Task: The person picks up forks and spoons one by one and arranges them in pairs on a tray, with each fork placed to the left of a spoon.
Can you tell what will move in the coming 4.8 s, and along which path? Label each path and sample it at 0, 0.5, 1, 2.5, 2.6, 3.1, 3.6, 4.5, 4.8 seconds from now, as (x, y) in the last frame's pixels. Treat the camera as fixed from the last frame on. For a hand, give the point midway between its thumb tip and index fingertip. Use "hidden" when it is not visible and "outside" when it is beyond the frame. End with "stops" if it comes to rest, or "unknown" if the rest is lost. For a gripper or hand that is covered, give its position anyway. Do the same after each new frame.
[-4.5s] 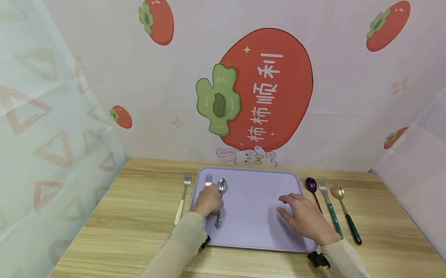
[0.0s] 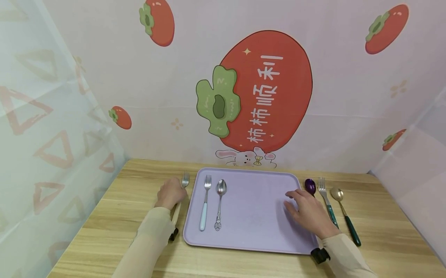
cream-handled fork: (180, 202) (179, 203) (180, 203) (182, 199) (184, 198) (200, 194) (216, 194) (236, 199) (238, 199)
left hand: (177, 194) (177, 194) (179, 193) (180, 190) (182, 189) (198, 183) (214, 184) (233, 190) (236, 191)
right hand: (283, 200) (284, 198) (289, 195) (304, 193) (304, 192) (304, 192) (303, 193) stops

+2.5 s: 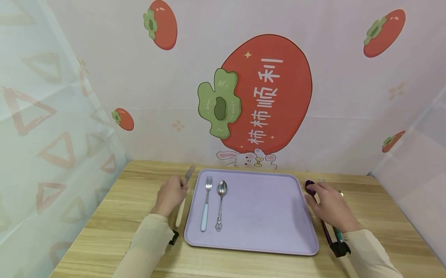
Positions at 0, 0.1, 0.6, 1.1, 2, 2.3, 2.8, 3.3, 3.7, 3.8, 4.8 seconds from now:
cream-handled fork: (184, 199) (185, 198) (201, 194) (217, 194) (236, 199) (239, 200) (241, 202) stops
left hand: (181, 190) (183, 189) (199, 184) (215, 185) (234, 191) (236, 192) (238, 194) (237, 196) stops

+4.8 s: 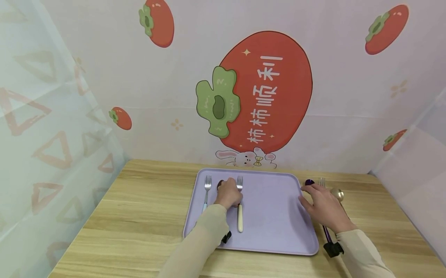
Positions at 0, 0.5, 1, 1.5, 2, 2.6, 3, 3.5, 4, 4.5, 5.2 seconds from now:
left hand: (234, 196) (235, 196) (235, 197) (235, 196) (235, 195) (233, 194) (230, 191) (213, 184) (194, 181) (179, 182) (173, 186)

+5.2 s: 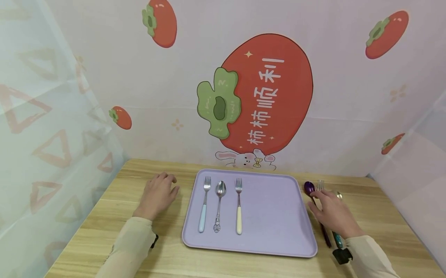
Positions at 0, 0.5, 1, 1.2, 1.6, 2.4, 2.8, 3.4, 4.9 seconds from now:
long purple spoon: (318, 212) (318, 212) (318, 212) (318, 212) (319, 213) (318, 212) (318, 212) (318, 206) (286, 201)
right hand: (308, 200) (309, 201) (311, 202) (313, 204) (315, 209) (317, 210) (317, 211) (318, 206) (282, 198)

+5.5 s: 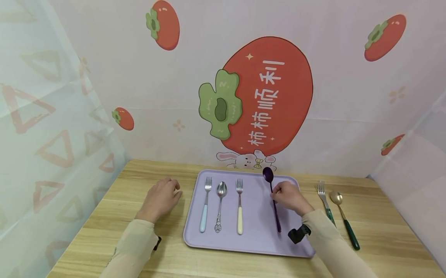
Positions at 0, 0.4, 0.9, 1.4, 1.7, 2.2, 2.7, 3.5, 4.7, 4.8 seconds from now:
long purple spoon: (273, 199) (265, 200) (258, 203) stops
right hand: (270, 198) (261, 199) (254, 201) (253, 204) (253, 205) (253, 205) (253, 205) (254, 206) (268, 200) (269, 200)

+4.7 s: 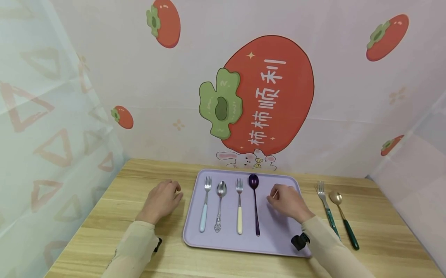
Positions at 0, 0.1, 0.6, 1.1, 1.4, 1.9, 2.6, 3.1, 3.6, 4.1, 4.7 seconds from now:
right hand: (268, 200) (269, 200) (281, 199) (293, 199) (300, 199) (311, 200) (321, 204) (325, 208) (327, 209) stops

